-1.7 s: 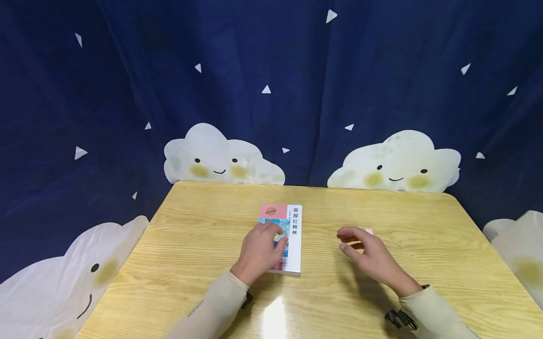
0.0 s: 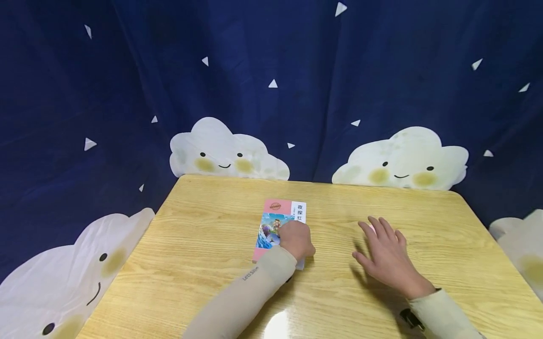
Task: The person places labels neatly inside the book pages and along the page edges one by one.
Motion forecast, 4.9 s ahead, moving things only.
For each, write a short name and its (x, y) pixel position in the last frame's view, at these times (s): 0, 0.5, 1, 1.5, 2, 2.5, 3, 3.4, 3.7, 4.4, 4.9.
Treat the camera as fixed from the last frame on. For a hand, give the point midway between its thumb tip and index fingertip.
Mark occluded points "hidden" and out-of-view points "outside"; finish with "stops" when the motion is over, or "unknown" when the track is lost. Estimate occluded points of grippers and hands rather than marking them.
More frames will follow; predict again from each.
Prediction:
paperback book: (282, 233) (282, 233) (281, 233) (282, 233) (299, 236) (319, 243) (310, 241) (306, 241) (304, 240) (300, 240) (298, 240)
left hand: (307, 247) (305, 246) (300, 239) (294, 232) (303, 230) (311, 225) (284, 226) (276, 229) (275, 229) (271, 223) (278, 233)
right hand: (358, 238) (360, 238) (360, 239) (359, 239) (361, 238) (359, 234) (344, 225) (312, 221) (297, 226) (287, 229) (286, 233)

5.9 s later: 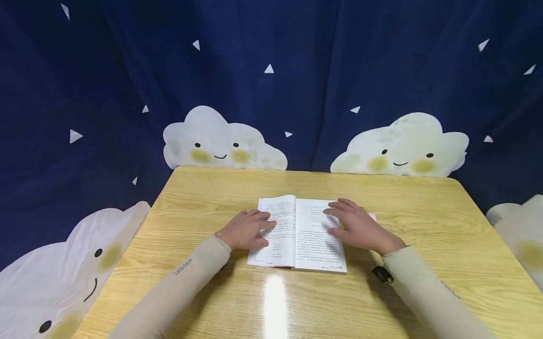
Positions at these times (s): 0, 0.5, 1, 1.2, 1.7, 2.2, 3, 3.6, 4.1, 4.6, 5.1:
pink sticky label pad: (373, 218) (373, 218) (373, 218) (373, 218) (373, 218) (374, 226) (377, 223) (379, 225) (380, 226) (381, 226) (376, 217)
right hand: (329, 221) (378, 229) (405, 231) (399, 231) (377, 224) (373, 231) (383, 231) (387, 230) (391, 221) (388, 227) (383, 223)

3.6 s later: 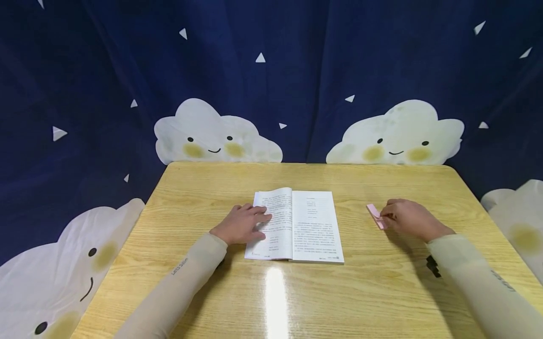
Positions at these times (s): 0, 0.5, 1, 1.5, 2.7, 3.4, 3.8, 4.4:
pink sticky label pad: (376, 216) (377, 216) (377, 217) (373, 208) hidden (384, 211) (386, 213) (387, 219)
right hand: (383, 220) (388, 211) (384, 217) (380, 213) (382, 211) (392, 213) stops

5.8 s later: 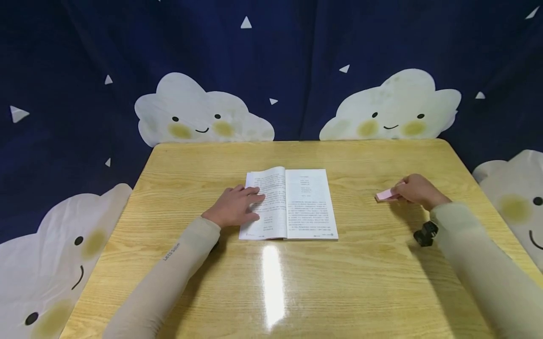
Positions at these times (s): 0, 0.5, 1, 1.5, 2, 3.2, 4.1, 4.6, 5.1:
pink sticky label: (386, 194) (387, 194) (387, 195) (389, 192) (386, 188) (355, 190) (336, 190) (333, 195) (336, 198)
right hand: (394, 192) (395, 191) (395, 192) (394, 189) (393, 187) (361, 189) (340, 187) (336, 192) (340, 195)

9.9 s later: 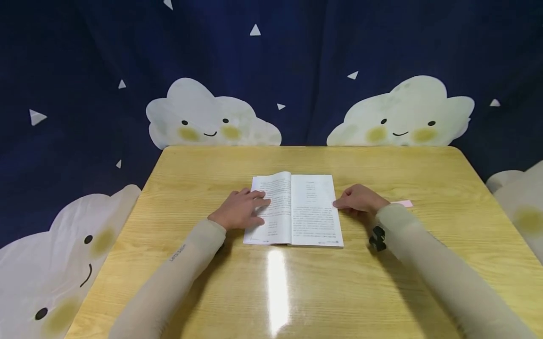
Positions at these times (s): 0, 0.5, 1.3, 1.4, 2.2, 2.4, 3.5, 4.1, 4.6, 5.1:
right hand: (340, 208) (341, 208) (373, 185) (379, 186) (410, 197) (409, 201) (407, 206) (405, 202) (399, 203) (394, 205)

